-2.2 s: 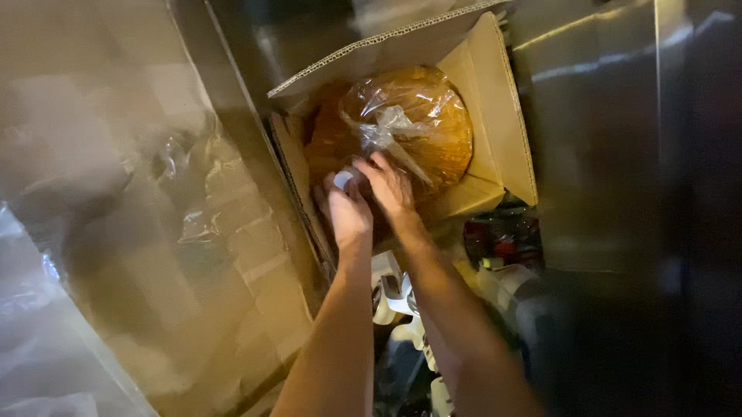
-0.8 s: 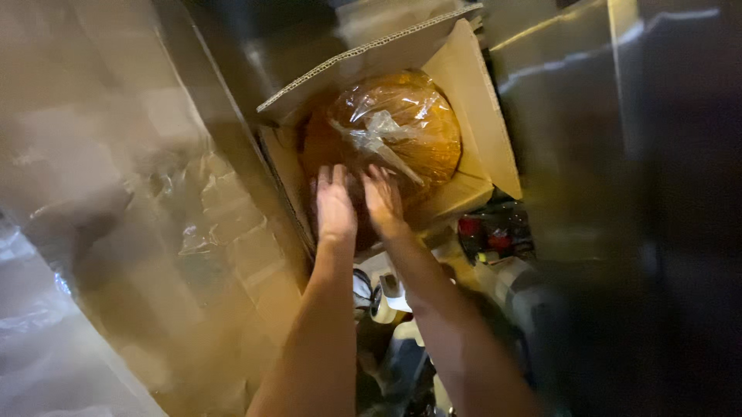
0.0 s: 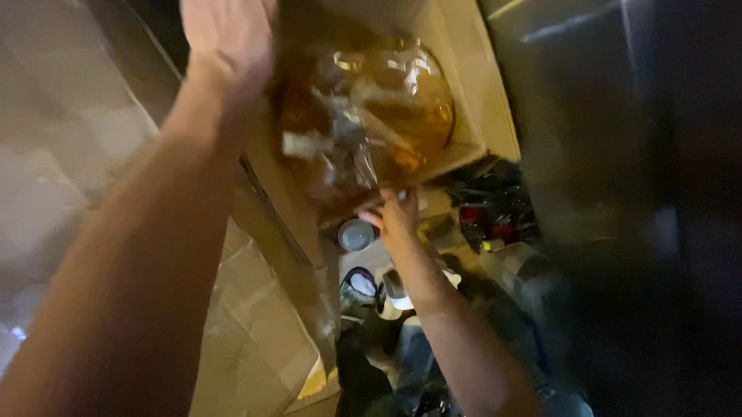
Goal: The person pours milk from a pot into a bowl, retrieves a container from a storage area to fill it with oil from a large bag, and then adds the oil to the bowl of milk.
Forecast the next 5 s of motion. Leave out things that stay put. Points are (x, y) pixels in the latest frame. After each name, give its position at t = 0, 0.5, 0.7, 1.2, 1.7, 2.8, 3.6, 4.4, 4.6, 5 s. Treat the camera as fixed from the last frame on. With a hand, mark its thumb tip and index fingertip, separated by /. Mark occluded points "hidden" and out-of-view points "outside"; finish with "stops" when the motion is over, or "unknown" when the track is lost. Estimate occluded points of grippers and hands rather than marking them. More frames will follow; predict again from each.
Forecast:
clear oil pitcher with white handle: (400, 284) (400, 284) (400, 284) (400, 284) (400, 284) (443, 338) hidden hidden hidden hidden
white round pitcher lid: (356, 234) (356, 234) (356, 234) (356, 234) (350, 241) outside hidden hidden hidden hidden
large plastic bag of oil: (365, 119) (348, 94) (348, 94) (348, 94) (348, 94) (348, 94) (348, 94) (348, 94) (348, 94) hidden
open cardboard box: (371, 110) (348, 114) (348, 114) (348, 114) (348, 114) (348, 114) (348, 114) (348, 114) (348, 114) hidden
left hand: (259, 34)/(266, 39) (352, 81)/(330, 75) (391, 259)/(387, 263) unknown
right hand: (382, 191)/(404, 182) (394, 202)/(401, 189) (415, 259)/(414, 265) (343, 273)/(349, 241) (346, 252)/(348, 227) (445, 342)/(497, 325) unknown

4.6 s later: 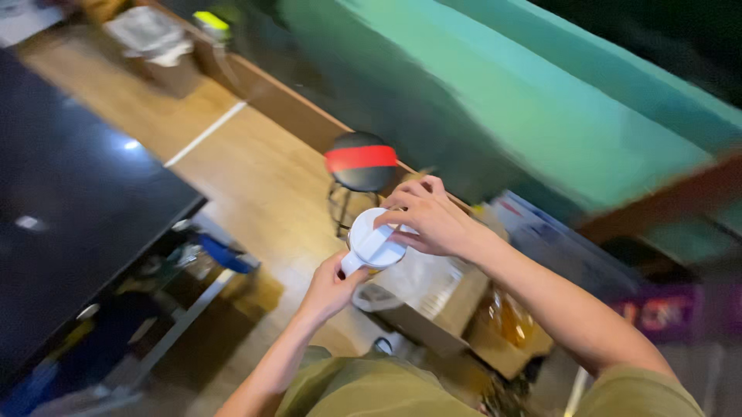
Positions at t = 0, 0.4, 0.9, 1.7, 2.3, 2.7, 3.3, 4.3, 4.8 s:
clear oil pitcher with white handle: (373, 244) (144, 257) outside outside outside outside outside outside outside
white round pitcher lid: (377, 236) (156, 242) outside outside outside outside outside outside outside
left hand: (368, 272)/(363, 267) (180, 278)/(171, 288) outside outside outside outside outside outside outside
right hand: (389, 239)/(380, 225) (189, 240)/(173, 225) outside outside outside outside outside outside outside

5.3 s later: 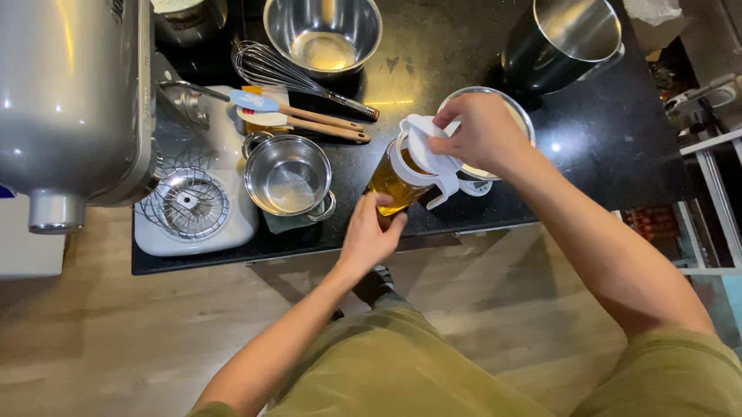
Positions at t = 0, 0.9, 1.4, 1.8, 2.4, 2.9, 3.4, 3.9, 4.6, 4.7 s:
paper tissue: hidden hidden hidden hidden hidden hidden (274, 82) (271, 76) (285, 58) (298, 41)
left hand: (404, 217)/(389, 202) (431, 196)/(399, 141) (432, 196)/(399, 141) (430, 196)/(399, 141) (395, 175)/(369, 124) (291, 99)/(281, 101) (272, 90)/(276, 93) (256, 63)/(253, 66) (276, 56)/(278, 53) (275, 52)/(280, 41)
right hand: (422, 145)/(439, 128) (420, 133)/(445, 110) (429, 155)/(438, 121) (424, 147)/(440, 134) (420, 142)/(444, 123) (325, 189)/(330, 183) (308, 123)/(319, 117) (298, 102)/(307, 99) (311, 95)/(306, 95) (314, 93)/(305, 96)

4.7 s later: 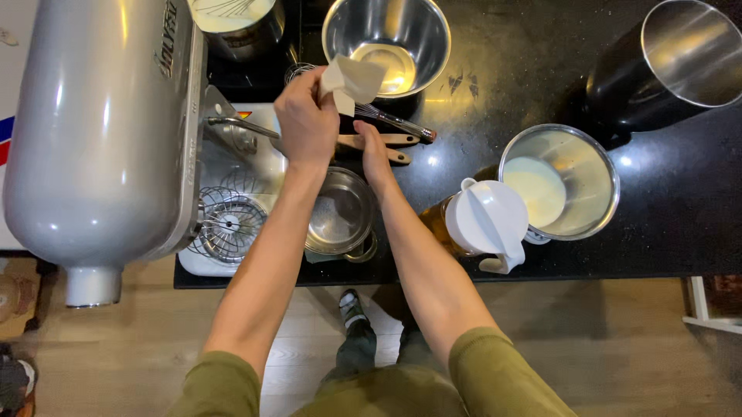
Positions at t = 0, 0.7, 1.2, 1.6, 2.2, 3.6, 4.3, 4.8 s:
clear oil pitcher with white handle: (466, 225) (466, 225) (466, 225) (466, 225) (466, 225) (461, 231) (676, 278) (696, 250)
white round pitcher lid: (489, 215) (489, 215) (489, 215) (489, 215) (489, 215) (499, 225) (708, 246) (684, 197)
paper tissue: (351, 81) (344, 244) (387, 266) (404, 288) (436, 296) (408, 277) (438, 262) (432, 271)
left hand: (325, 93)/(331, 81) (337, 250)/(308, 233) (355, 258)/(365, 265) (380, 293)/(389, 292) (419, 289)/(415, 310) (389, 275)/(398, 289) (419, 258)/(428, 267) (415, 267)/(424, 273)
right hand: (363, 122)/(353, 121) (372, 220)/(373, 240) (364, 266)/(357, 261) (382, 293)/(380, 294) (516, 299)/(512, 292) (496, 265)/(506, 278) (716, 280)/(717, 275) (717, 224)/(723, 221)

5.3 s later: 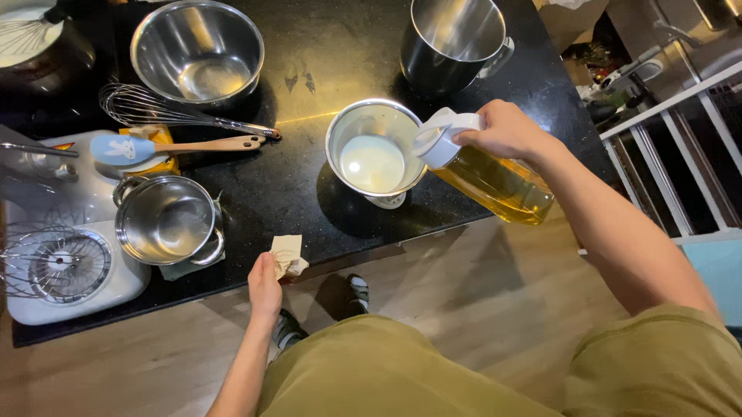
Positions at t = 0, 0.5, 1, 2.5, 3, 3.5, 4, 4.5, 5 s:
clear oil pitcher with white handle: (485, 171) (484, 167) (481, 166) (481, 167) (477, 162) (473, 160) (462, 150) stops
white round pitcher lid: (434, 133) (428, 135) (425, 136) (422, 141) (422, 129) (424, 122) (433, 100) (431, 107) (425, 114)
paper tissue: (288, 255) (286, 258) (282, 261) (276, 261) (274, 263) (274, 263) (298, 193) hidden hidden
left hand: (269, 257)/(279, 254) (268, 261)/(271, 256) (264, 261)/(270, 256) (256, 262)/(262, 257) (255, 262)/(260, 259) (255, 264)/(261, 259) (281, 179)/(297, 176) (442, 90)/(402, 104) (415, 121)/(416, 106)
right hand: (460, 142)/(471, 139) (452, 141)/(466, 138) (450, 141)/(462, 137) (441, 148)/(455, 141) (448, 138)/(461, 131) (451, 132)/(465, 129) (468, 123)/(480, 131) (461, 127)/(470, 125) (452, 127)/(475, 124)

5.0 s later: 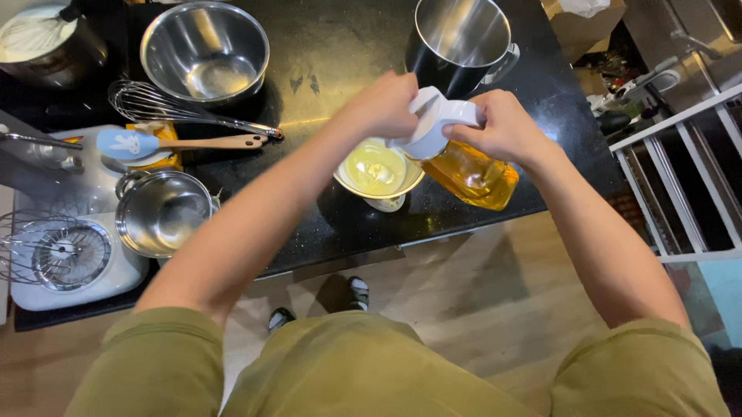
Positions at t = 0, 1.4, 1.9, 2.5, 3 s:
clear oil pitcher with white handle: (461, 156) (459, 148) (455, 160) (458, 169) (453, 190)
white round pitcher lid: (422, 118) (440, 92) (438, 109) (440, 119) (440, 133)
paper tissue: hidden (409, 152) (398, 118) (398, 125) (373, 134)
left hand: (411, 124)/(413, 110) (405, 152)/(394, 140) (400, 138)/(395, 107) (400, 136)/(392, 109) (369, 136)/(356, 119)
right hand: (448, 131)/(471, 130) (479, 108)/(496, 119) (477, 130)/(489, 141) (480, 140)/(498, 153) (471, 164)/(483, 175)

